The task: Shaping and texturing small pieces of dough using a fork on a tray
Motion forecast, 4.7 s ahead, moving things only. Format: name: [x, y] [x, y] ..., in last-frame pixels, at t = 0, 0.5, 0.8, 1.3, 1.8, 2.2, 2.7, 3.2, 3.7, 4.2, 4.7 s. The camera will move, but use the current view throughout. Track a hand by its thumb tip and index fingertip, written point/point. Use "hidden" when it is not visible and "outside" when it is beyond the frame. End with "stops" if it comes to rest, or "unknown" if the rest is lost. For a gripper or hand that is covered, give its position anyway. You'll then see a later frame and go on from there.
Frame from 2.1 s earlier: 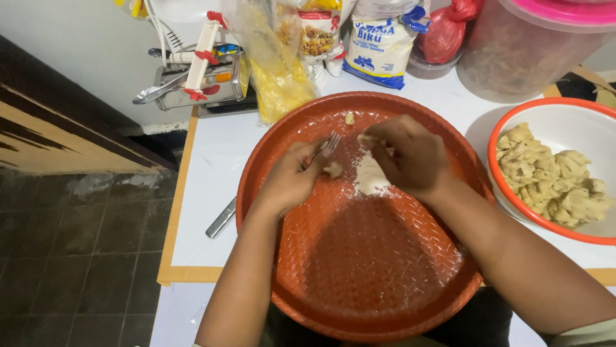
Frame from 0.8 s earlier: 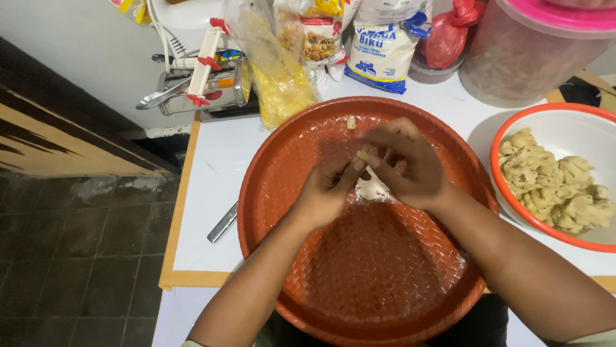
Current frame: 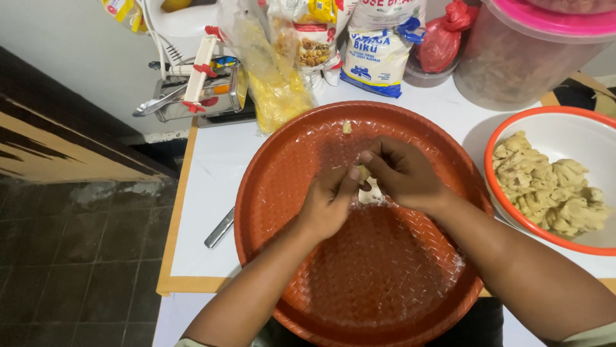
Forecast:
small dough piece: [363, 173] [369, 170] [364, 177] [363, 179] [370, 181] [359, 173] [354, 167] [353, 156] [364, 178] [361, 170] [350, 164]
left hand: [364, 170]/[362, 193] [364, 174]/[358, 200] [365, 180]/[353, 203] [372, 182]/[357, 202] [375, 184]/[357, 202] [361, 172]/[360, 196] [343, 167]/[362, 187] [339, 162]/[357, 183] [362, 166]/[365, 197] [363, 171]/[362, 196] [338, 164]/[361, 186]
right hand: [364, 152]/[362, 164] [368, 171]/[361, 167] [368, 170]/[363, 170] [370, 176]/[367, 166] [380, 161]/[364, 165] [370, 174]/[361, 159] [369, 170]/[353, 163] [367, 169]/[353, 164] [373, 174]/[362, 162] [371, 170]/[361, 157] [370, 166]/[346, 159]

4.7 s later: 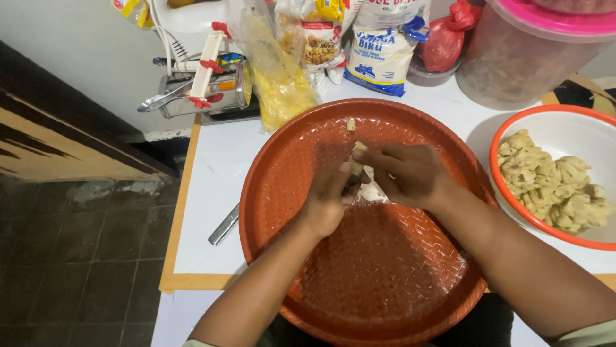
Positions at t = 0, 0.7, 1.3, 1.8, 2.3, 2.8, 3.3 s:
metal fork: [354, 179] [353, 172] [346, 170] [345, 166] [338, 172] [344, 178] [352, 168]
small dough piece: [358, 158] [357, 150] [352, 151] [348, 143] [340, 138] [357, 154] [364, 145]
left hand: [347, 159]/[369, 180] [343, 164]/[367, 185] [336, 162]/[356, 183] [344, 173]/[359, 167] [348, 161]/[352, 153] [348, 183]/[356, 177] [349, 167]/[355, 182]
right hand: [379, 161]/[355, 153] [375, 164]/[349, 153] [373, 171]/[349, 169] [379, 163]/[361, 153] [373, 171]/[352, 161] [375, 187]/[337, 176] [376, 175]/[347, 164]

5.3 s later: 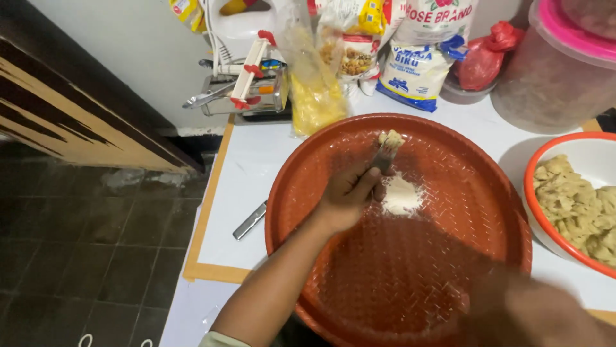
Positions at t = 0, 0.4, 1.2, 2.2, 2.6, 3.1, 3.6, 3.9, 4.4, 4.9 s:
metal fork: [381, 162] [380, 163] [383, 166] [385, 165] [385, 167] [389, 169] [386, 169] [361, 159] [359, 170] [356, 168]
small dough piece: [391, 141] [392, 138] [395, 142] [402, 139] [406, 139] [410, 138] [416, 134] [401, 154] [391, 171] [394, 176]
left hand: [374, 167]/[389, 175] [373, 169]/[387, 176] [379, 167]/[391, 180] [380, 170]/[393, 178] [380, 169]/[392, 180] [385, 173]/[392, 188] [380, 174]/[388, 187] [391, 177]/[383, 160] [389, 178]/[383, 163] [386, 178]/[383, 163]

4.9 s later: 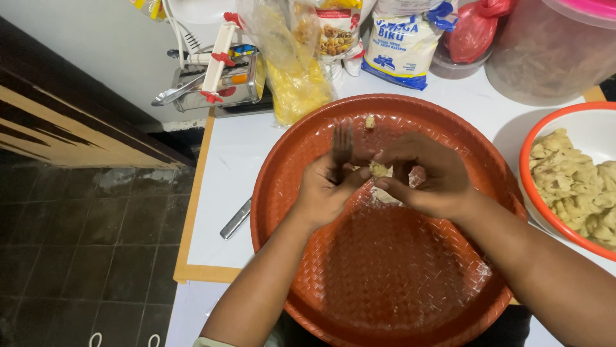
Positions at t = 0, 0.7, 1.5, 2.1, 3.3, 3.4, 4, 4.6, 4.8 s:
metal fork: [340, 162] [333, 157] [329, 155] [339, 153] [322, 151] [325, 149] [336, 152] stops
small dough piece: [378, 170] [371, 163] [398, 134] [402, 137] [402, 137] [402, 137] hidden hidden hidden
small dough piece: [354, 168] [354, 168] [354, 168] hidden hidden [355, 159] [369, 156] [382, 152] [381, 153]
left hand: [371, 171]/[368, 155] [369, 165]/[363, 151] [357, 152]/[356, 155] [361, 157]/[360, 162] [337, 141]/[341, 148] [343, 144]/[342, 148] [356, 154]/[357, 148] [356, 153]/[355, 150] [358, 153]/[354, 154]
right hand: [375, 177]/[380, 156] [370, 173]/[376, 150] [396, 147]/[399, 132] [412, 138]/[405, 125] [358, 166]/[360, 164] [363, 159]/[360, 158] [379, 149]/[366, 139] [387, 154]/[387, 147] [390, 156]/[387, 150]

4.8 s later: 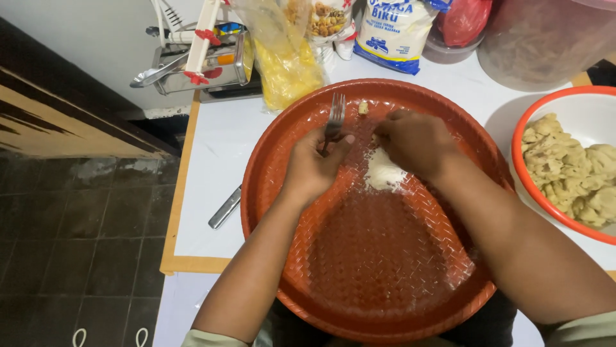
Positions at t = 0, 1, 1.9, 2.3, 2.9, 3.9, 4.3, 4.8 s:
metal fork: [331, 133] [329, 130] [314, 133] [316, 139] [341, 136] [351, 151] hidden hidden
small dough piece: [374, 138] [356, 130] hidden hidden [366, 120] [355, 125] [371, 142] [379, 151]
left hand: [352, 137]/[348, 139] [358, 130]/[353, 134] [353, 127]/[350, 130] [352, 140]/[347, 123] [332, 132]/[355, 138] [346, 130]/[360, 159] [357, 142]/[358, 175] [374, 156]/[349, 186]
right hand: [384, 141]/[380, 136] [356, 136]/[355, 127] [355, 136]/[354, 126] [355, 140]/[354, 127] [363, 127]/[367, 110] [359, 132]/[355, 125] [366, 152]/[358, 135] [374, 163]/[374, 146]

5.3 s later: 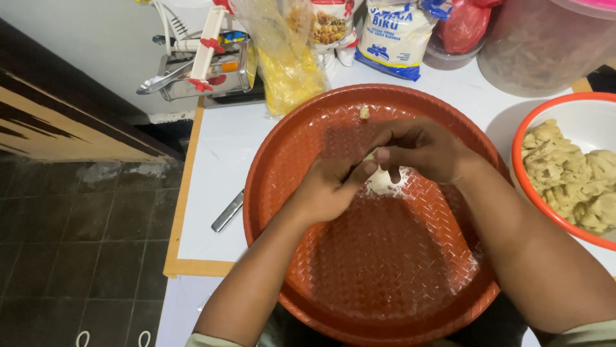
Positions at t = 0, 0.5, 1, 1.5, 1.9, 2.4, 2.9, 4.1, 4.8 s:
small dough piece: [372, 157] [373, 155] [367, 155] [366, 147] [365, 150] [377, 153] [383, 164] [373, 153] [377, 162]
left hand: [375, 167]/[346, 194] [366, 155]/[349, 190] [369, 159]/[352, 191] [354, 145]/[361, 173] [349, 144]/[353, 189] [376, 164]/[359, 202] [358, 145]/[358, 193] [375, 169]/[358, 191] [387, 173]/[361, 194]
right hand: [378, 157]/[374, 152] [367, 144]/[364, 149] [367, 146]/[366, 154] [376, 140]/[359, 143] [369, 156]/[350, 148] [379, 159]/[365, 153] [380, 182]/[364, 160] [372, 145]/[362, 161] [374, 141]/[366, 161]

